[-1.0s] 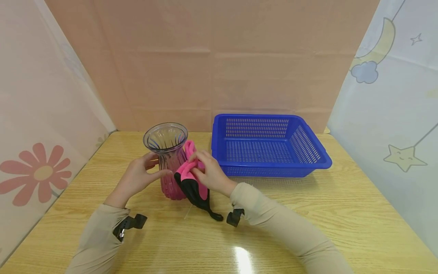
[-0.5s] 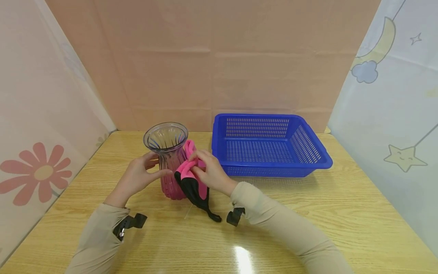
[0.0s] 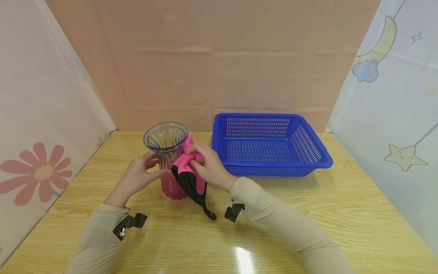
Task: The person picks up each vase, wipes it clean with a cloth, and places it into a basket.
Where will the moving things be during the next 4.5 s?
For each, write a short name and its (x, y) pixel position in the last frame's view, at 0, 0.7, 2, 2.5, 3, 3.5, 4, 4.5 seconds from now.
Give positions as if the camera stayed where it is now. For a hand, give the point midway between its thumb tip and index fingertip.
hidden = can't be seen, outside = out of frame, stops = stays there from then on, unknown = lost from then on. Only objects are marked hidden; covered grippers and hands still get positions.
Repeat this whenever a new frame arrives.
right hand: (189, 161) (190, 152) (189, 152) (187, 157) (187, 160) (189, 163) (191, 166) (192, 168)

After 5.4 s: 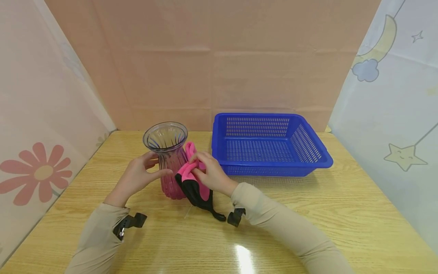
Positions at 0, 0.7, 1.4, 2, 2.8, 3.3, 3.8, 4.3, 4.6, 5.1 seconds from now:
pink and black cloth: (195, 183) (191, 177) (189, 170) (189, 165) (188, 174) (190, 178) (193, 182) (195, 184) (197, 186) (198, 187)
right hand: (192, 169) (190, 162) (189, 154) (190, 149) (187, 159) (189, 164) (192, 168) (193, 171) (195, 173) (196, 174)

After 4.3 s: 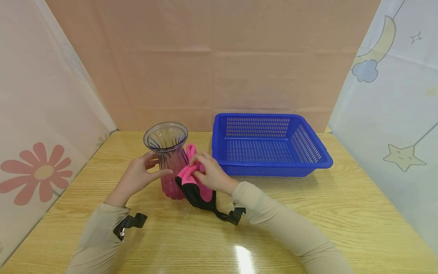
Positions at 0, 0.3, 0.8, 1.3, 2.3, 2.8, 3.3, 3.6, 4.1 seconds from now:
pink and black cloth: (196, 184) (197, 186) (198, 187) (197, 186) (192, 176) (191, 174) (191, 173) stops
right hand: (194, 172) (195, 173) (196, 174) (195, 172) (191, 161) (189, 159) (189, 158) stops

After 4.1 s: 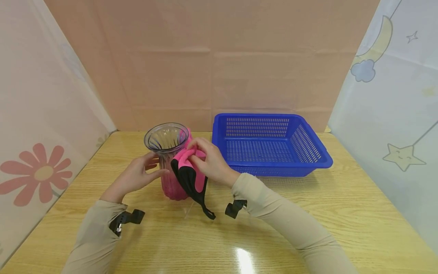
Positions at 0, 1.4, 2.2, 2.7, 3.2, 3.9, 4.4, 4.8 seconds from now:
pink and black cloth: (190, 170) (191, 164) (190, 166) (189, 168) (189, 172) (190, 176) (192, 179) (193, 181)
right hand: (190, 155) (193, 149) (191, 151) (189, 154) (187, 158) (188, 162) (190, 164) (191, 167)

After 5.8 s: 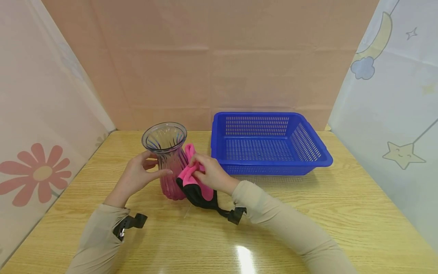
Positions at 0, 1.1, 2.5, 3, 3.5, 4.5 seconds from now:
pink and black cloth: (196, 184) (198, 187) (193, 178) (190, 173) (189, 168) (190, 163)
right hand: (194, 171) (196, 175) (190, 162) (188, 158) (189, 152) (193, 147)

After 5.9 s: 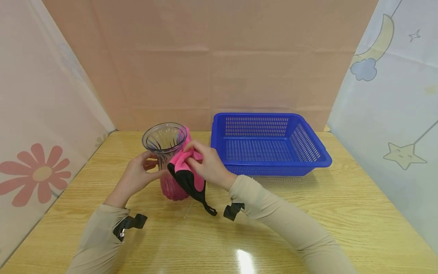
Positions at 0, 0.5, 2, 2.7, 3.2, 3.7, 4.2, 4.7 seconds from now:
pink and black cloth: (188, 171) (189, 175) (193, 182) (195, 184) (196, 186) (197, 187) (196, 186) (192, 180)
right hand: (186, 158) (185, 161) (191, 170) (193, 172) (194, 174) (195, 175) (194, 173) (190, 165)

